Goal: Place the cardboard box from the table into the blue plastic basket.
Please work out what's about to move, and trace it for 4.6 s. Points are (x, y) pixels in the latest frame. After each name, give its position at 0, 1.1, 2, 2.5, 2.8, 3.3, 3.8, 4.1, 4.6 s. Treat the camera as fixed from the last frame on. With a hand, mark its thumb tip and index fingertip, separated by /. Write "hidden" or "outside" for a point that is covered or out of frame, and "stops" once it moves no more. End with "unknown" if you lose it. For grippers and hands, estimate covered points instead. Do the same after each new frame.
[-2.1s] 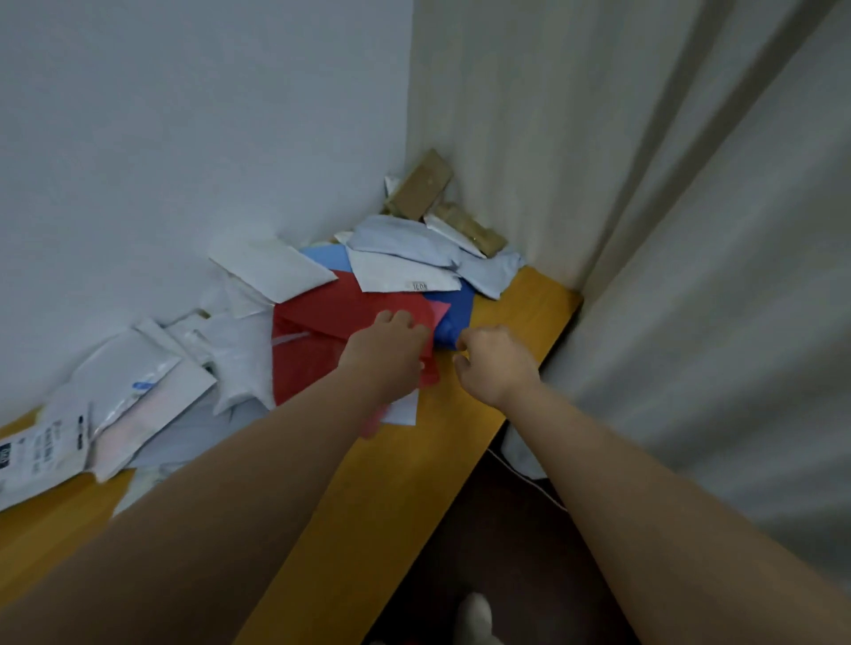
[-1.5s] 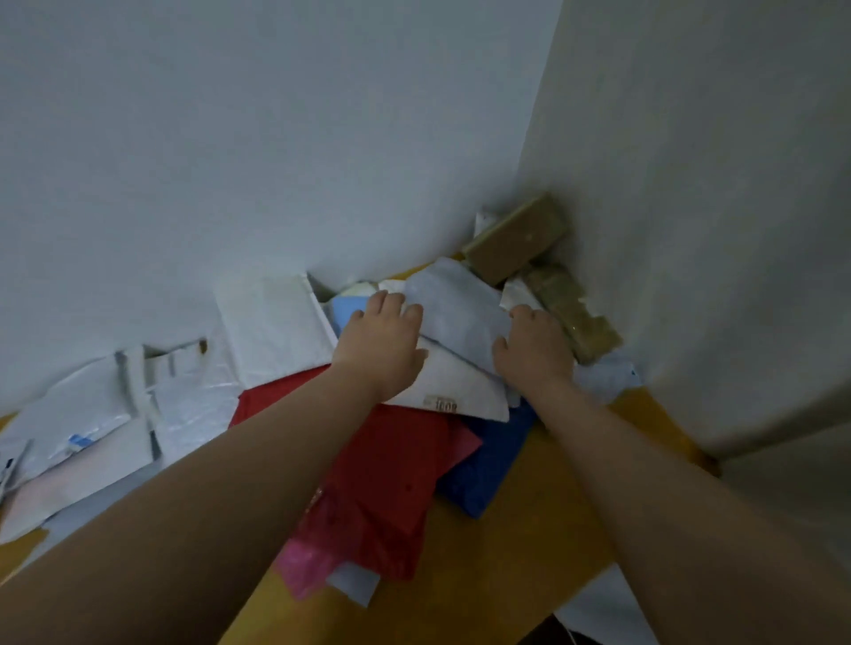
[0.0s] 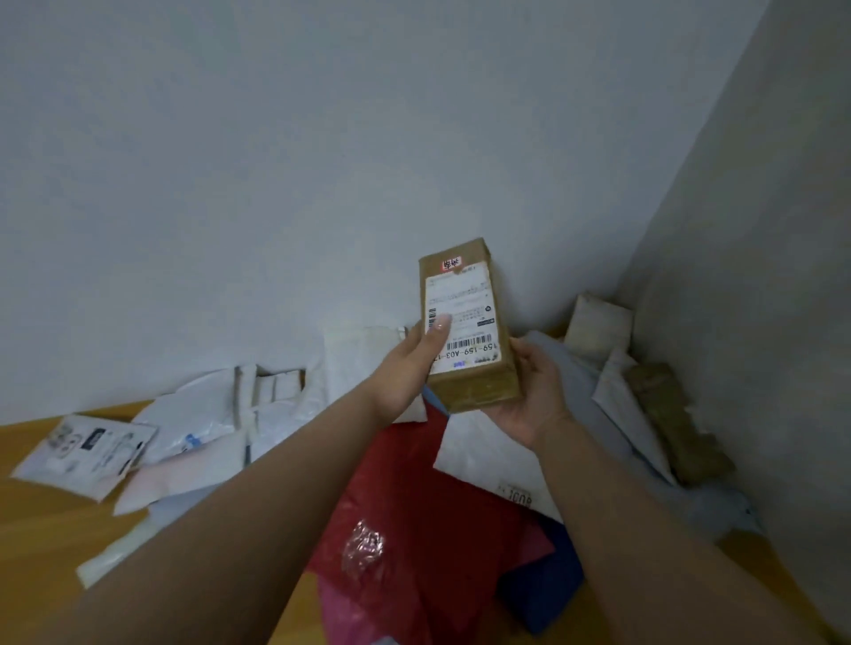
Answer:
narrow cardboard box with long white label: (467, 326) (266, 387) outside outside outside hidden hidden hidden hidden
left hand: (450, 316)/(461, 318) (224, 408)/(243, 320) (233, 631)/(268, 533) (7, 637)/outside outside unknown
right hand: (503, 340)/(468, 330) (333, 383)/(333, 338) (320, 547)/(326, 464) (150, 470)/(91, 483) outside unknown

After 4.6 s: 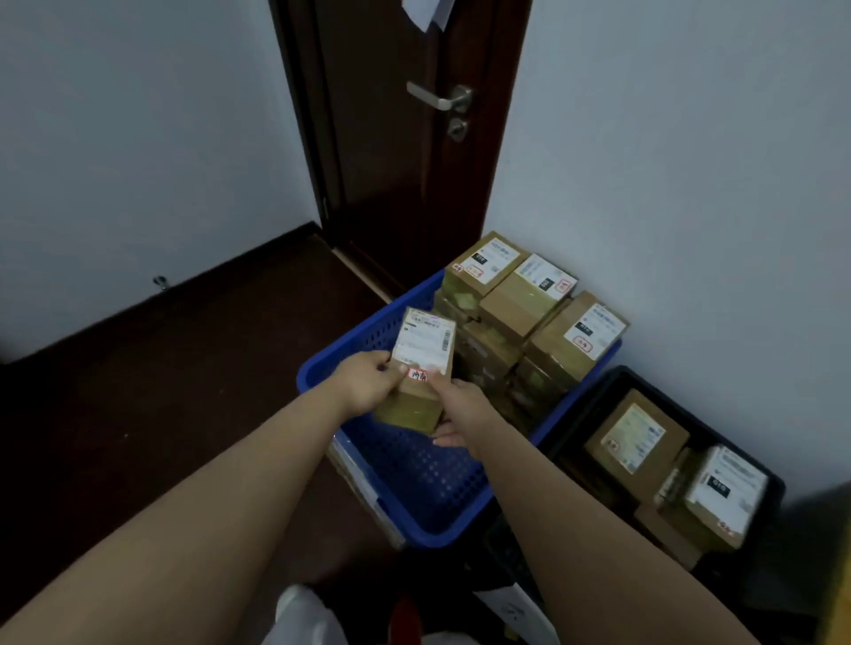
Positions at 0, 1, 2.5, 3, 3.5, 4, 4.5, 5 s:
left hand: (409, 363)/(401, 359) (388, 358)/(404, 342) (545, 223)/(543, 226) outside unknown
right hand: (430, 364)/(427, 388) (402, 365)/(424, 365) (583, 250)/(613, 235) outside unknown

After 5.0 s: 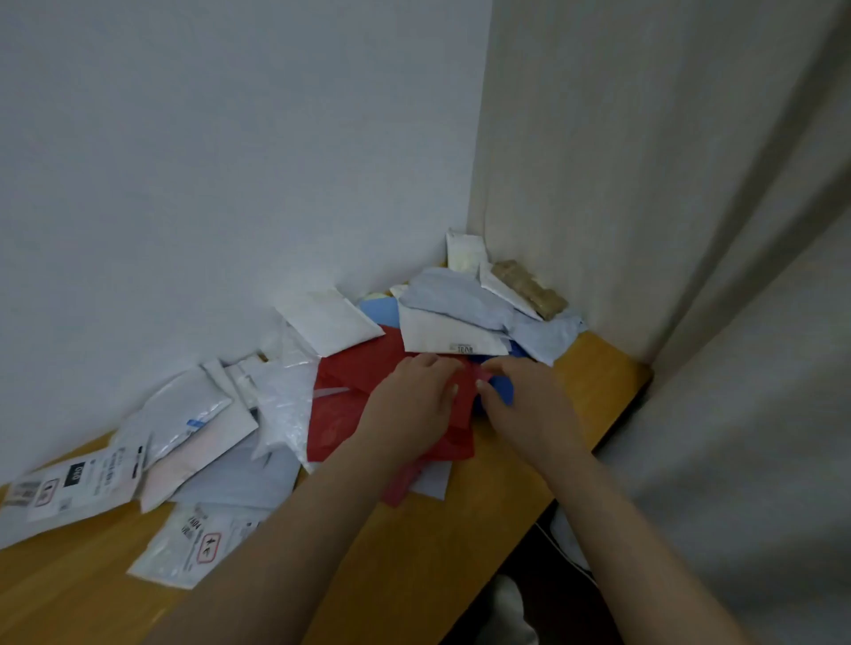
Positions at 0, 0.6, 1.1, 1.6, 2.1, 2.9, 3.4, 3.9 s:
flat taped cardboard box with 010 label: (529, 289) (529, 289) (527, 283) (506, 260) (411, 247) (284, 380) (144, 475) outside
left hand: (453, 378)/(460, 357) (524, 304)/(521, 290) (515, 297)/(511, 284) (490, 290)/(484, 273) (412, 259)/(406, 256) (248, 357)/(239, 338) (108, 437)/(50, 420) outside
right hand: (477, 378)/(481, 365) (537, 292)/(538, 286) (532, 313)/(544, 288) (534, 279)/(531, 265) (450, 271)/(423, 265) (313, 290)/(287, 321) (200, 415)/(182, 413) outside

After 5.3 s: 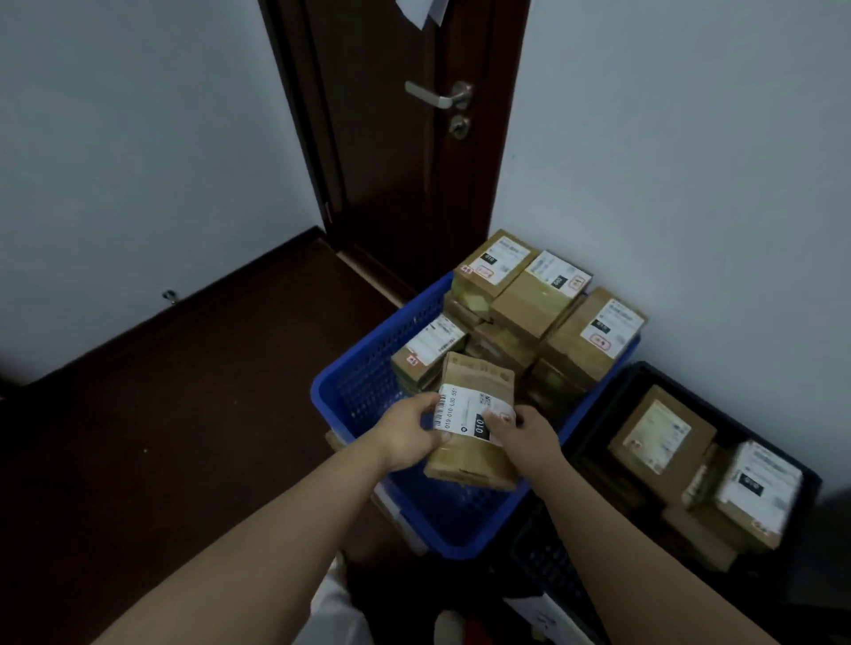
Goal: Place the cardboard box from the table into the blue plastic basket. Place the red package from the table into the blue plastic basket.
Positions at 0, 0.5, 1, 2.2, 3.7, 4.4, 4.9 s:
flat taped cardboard box with 010 label: (473, 420) (406, 357) (428, 341) stops
left hand: (445, 433)/(449, 397) (377, 353)/(392, 322) (401, 347)/(413, 315) (420, 305)/(433, 302) unknown
right hand: (485, 409)/(500, 413) (404, 361)/(423, 367) (413, 349)/(440, 355) (445, 324)/(469, 318) unknown

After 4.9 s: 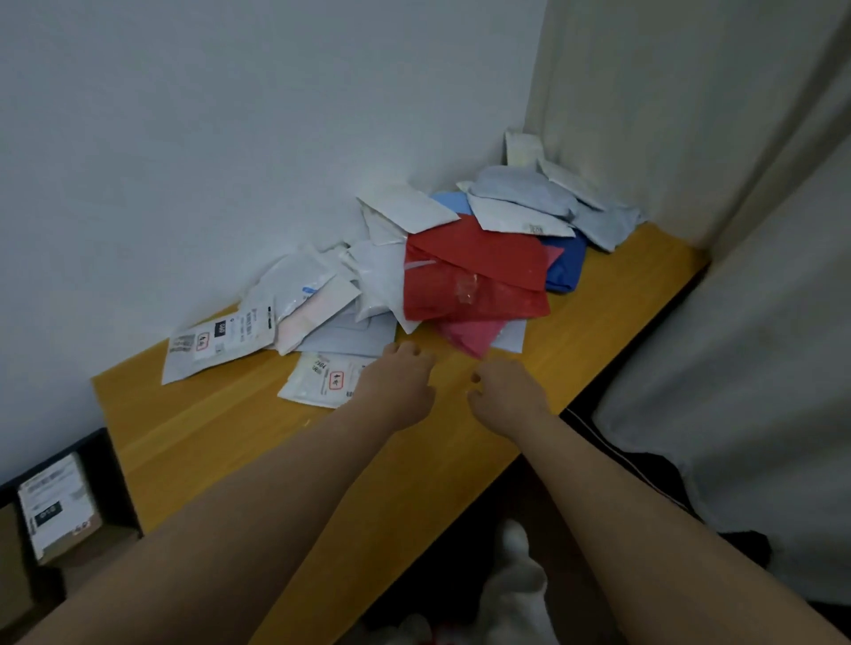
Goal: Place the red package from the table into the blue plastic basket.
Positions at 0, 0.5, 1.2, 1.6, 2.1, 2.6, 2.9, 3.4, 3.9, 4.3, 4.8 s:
red plastic mailer package: (475, 271) (475, 271) (468, 269) (436, 281) (296, 392) (301, 516) (306, 509) (322, 506) (244, 385) (166, 411) outside
left hand: (432, 383)/(429, 357) (458, 304)/(452, 277) (455, 294)/(448, 266) (409, 296)/(410, 262) (190, 365)/(189, 361) (187, 447)/(168, 413) (223, 558)/(186, 535) (256, 551)/(245, 559) (177, 446)/(160, 435) (88, 476)/(70, 458) outside
right hand: (474, 385)/(477, 379) (500, 287)/(505, 265) (478, 281)/(478, 248) (460, 262)/(461, 258) (350, 325)/(352, 330) (323, 406)/(349, 375) (342, 456)/(356, 414) (352, 486)/(372, 429) (303, 346)/(315, 314) (250, 368)/(268, 336) (45, 598)/(89, 538)

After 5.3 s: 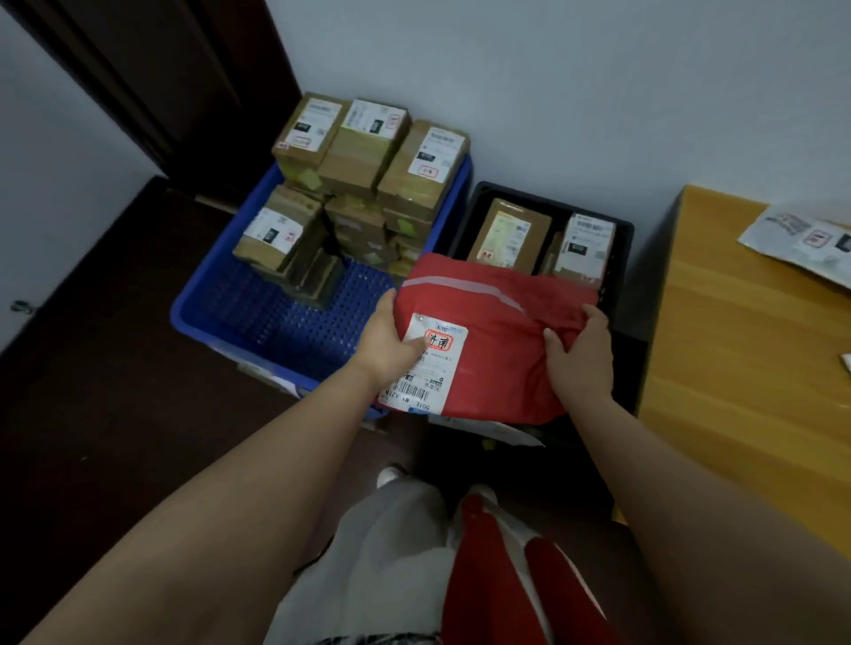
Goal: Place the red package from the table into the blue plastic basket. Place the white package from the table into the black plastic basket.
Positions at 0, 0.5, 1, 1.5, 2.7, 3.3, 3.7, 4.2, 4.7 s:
red plastic mailer package: (485, 339) (340, 304) (309, 314) (347, 333) (347, 313) (347, 313) (347, 313) hidden hidden
left hand: (428, 334)/(400, 289) (286, 314)/(288, 273) (254, 325)/(274, 282) (303, 347)/(321, 309) (369, 272)/(404, 244) (589, 372)/(630, 342) (766, 461)/(806, 439) (826, 456)/outside outside
right hand: (550, 326)/(586, 304) (373, 286)/(400, 263) (319, 334)/(351, 293) (347, 364)/(370, 330) (390, 288)/(425, 275) (630, 404)/(675, 394) (805, 514)/(837, 499) outside outside

